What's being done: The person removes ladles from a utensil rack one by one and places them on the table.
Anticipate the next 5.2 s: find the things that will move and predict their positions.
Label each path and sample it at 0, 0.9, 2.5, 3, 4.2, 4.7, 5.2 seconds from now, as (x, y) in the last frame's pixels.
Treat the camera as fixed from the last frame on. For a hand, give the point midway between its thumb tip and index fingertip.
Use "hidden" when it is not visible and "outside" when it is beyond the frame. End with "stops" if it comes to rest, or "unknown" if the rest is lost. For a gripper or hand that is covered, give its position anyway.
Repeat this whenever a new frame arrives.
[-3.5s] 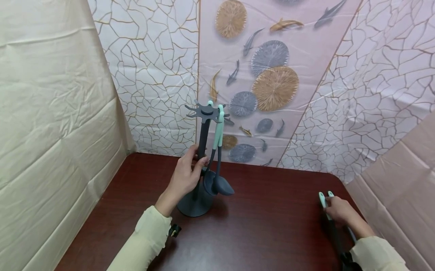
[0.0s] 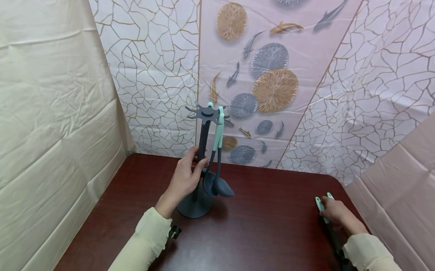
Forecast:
right hand: (323, 205) (324, 204) (319, 204) (312, 199) (293, 183) (289, 182) (286, 182)

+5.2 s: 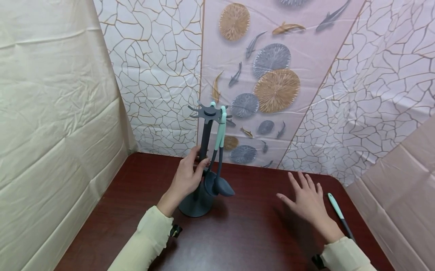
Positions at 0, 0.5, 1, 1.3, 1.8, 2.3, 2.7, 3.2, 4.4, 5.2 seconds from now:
right hand: (287, 182) (283, 181) (279, 180) (276, 178) (274, 175) (269, 172) (265, 170) (260, 167) (251, 164) (234, 155)

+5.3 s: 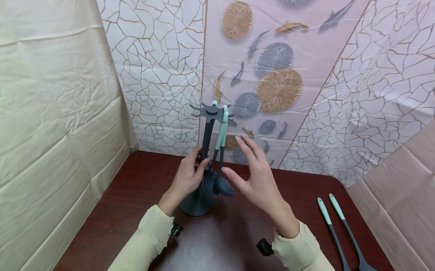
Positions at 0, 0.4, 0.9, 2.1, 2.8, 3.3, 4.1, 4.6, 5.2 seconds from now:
dark ladle with mint handle: (222, 152) (222, 152) (222, 152) (222, 152) (220, 152) (220, 152) (223, 165) (221, 161) (223, 161)
right hand: (234, 154) (231, 149) (231, 140) (228, 123) (228, 126) (228, 127) (229, 130) stops

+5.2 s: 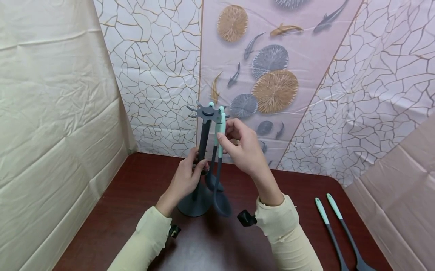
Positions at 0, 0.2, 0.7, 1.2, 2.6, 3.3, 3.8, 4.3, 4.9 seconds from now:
dark ladle with mint handle: (220, 161) (220, 160) (223, 160) (225, 158) (226, 157) stops

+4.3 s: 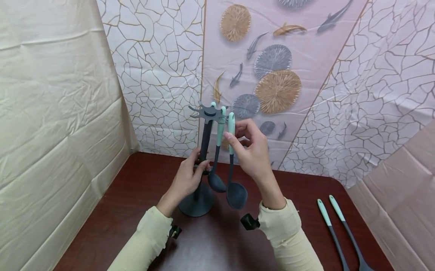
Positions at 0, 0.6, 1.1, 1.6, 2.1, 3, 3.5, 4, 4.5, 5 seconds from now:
dark ladle with mint handle: (232, 158) (231, 158) (232, 158) (232, 158) (235, 159) (249, 163) (260, 164) (267, 167) (272, 169) (275, 175)
right hand: (232, 130) (233, 131) (233, 131) (236, 131) (241, 131) (256, 133) (269, 135) (277, 137) (281, 140) (283, 145)

